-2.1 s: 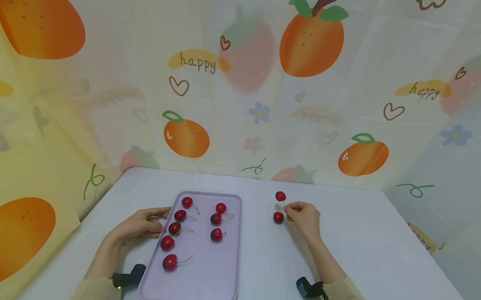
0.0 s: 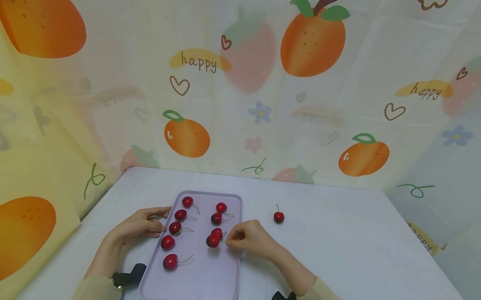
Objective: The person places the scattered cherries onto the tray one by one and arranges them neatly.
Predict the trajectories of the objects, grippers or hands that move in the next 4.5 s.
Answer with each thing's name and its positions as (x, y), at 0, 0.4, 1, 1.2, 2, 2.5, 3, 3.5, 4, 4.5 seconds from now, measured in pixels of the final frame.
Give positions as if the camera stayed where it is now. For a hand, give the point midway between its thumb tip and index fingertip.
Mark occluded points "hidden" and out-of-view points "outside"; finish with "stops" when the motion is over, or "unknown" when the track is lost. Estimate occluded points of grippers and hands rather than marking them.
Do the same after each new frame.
right hand: (223, 243) (224, 245) (223, 247) (222, 247) (221, 247) (221, 245) (225, 236) (238, 225) (259, 206) (273, 198)

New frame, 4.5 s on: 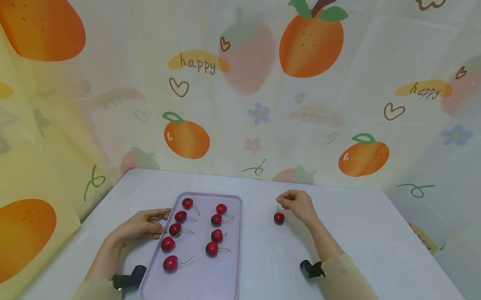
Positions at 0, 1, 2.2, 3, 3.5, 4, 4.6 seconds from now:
dark red cherry with stem: (279, 218) (279, 218) (281, 217) (274, 215) (256, 218) (244, 223) (226, 239)
right hand: (273, 199) (274, 205) (278, 201) (277, 200) (265, 209) (254, 216) (237, 232)

